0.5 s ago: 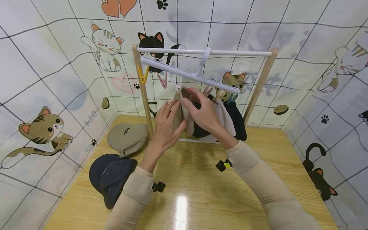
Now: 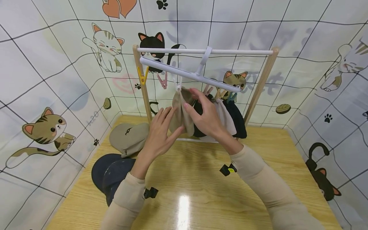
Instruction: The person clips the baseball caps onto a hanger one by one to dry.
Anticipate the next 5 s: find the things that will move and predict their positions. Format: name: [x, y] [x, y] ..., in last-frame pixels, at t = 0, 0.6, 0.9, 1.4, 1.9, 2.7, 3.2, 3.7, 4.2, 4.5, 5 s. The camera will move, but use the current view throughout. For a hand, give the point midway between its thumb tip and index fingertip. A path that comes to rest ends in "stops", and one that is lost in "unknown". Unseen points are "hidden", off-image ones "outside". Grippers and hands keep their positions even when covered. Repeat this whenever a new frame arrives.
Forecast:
navy blue baseball cap: [111, 176] [111, 176] [111, 176] [111, 176] [121, 173] [120, 171] [119, 172] [118, 173] [128, 177] [134, 177] [140, 176]
left hand: [181, 118] [154, 134] [140, 143] [131, 159] [133, 171] [127, 173] [125, 174] [125, 173] [131, 171] [135, 171] [139, 170]
right hand: [190, 96] [191, 95] [189, 95] [185, 95] [178, 92] [166, 82] [163, 77] [161, 76] [159, 77] stops

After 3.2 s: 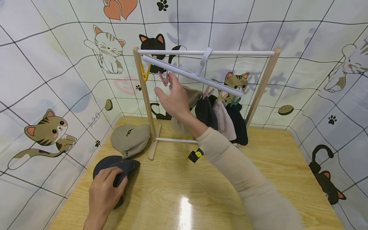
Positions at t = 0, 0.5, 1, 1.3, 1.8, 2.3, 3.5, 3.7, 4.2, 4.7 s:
navy blue baseball cap: [117, 174] [116, 175] [125, 180] [130, 181] [137, 180] [137, 174] [155, 151] [156, 150] [153, 148] [150, 145]
left hand: [126, 175] [126, 175] [131, 173] [135, 173] [140, 172] [138, 159] [151, 134] [152, 133] [148, 135] [147, 131]
right hand: [163, 79] [161, 77] [159, 78] [159, 79] [158, 79] [160, 80] [165, 86] stops

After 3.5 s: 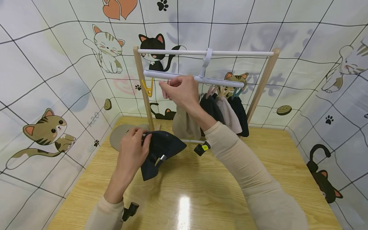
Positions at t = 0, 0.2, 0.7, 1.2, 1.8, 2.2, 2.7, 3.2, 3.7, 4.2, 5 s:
navy blue baseball cap: [159, 151] [160, 150] [158, 147] [158, 144] [162, 134] [166, 131] [167, 130] [166, 130] [166, 129] [167, 128] [169, 127]
left hand: [151, 134] [152, 133] [148, 135] [147, 130] [154, 120] [160, 116] [161, 113] [161, 111] [162, 109] [163, 106] [166, 105]

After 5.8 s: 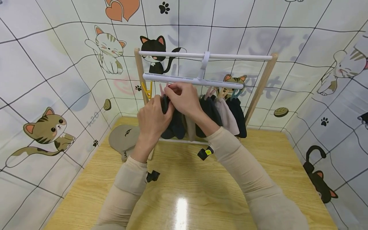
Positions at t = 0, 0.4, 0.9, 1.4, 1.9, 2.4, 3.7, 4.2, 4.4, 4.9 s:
khaki baseball cap with black logo: [124, 140] [124, 140] [124, 140] [124, 140] [124, 140] [130, 135] [128, 137] [127, 137] stops
left hand: [168, 104] [169, 104] [168, 107] [153, 118] [140, 135] [144, 140] [148, 136] [146, 134] [145, 134] [136, 136]
right hand: [168, 89] [169, 89] [170, 89] [171, 92] [170, 95] [161, 96] [152, 87] [149, 83] stops

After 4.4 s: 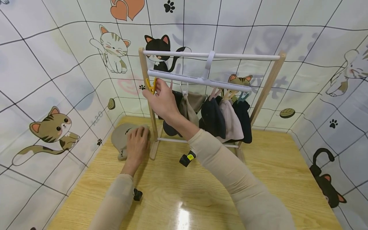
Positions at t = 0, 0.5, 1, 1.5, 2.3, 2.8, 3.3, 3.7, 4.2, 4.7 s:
khaki baseball cap with black logo: [129, 137] [128, 137] [132, 136] [136, 138] [143, 138] [145, 140] [152, 137] [160, 137] [161, 133] [160, 128]
left hand: [148, 134] [140, 136] [133, 135] [130, 131] [133, 126] [136, 126] [141, 126] [143, 125] [139, 123] [137, 118]
right hand: [152, 83] [151, 83] [150, 83] [151, 85] [156, 91] [157, 93] [157, 95] stops

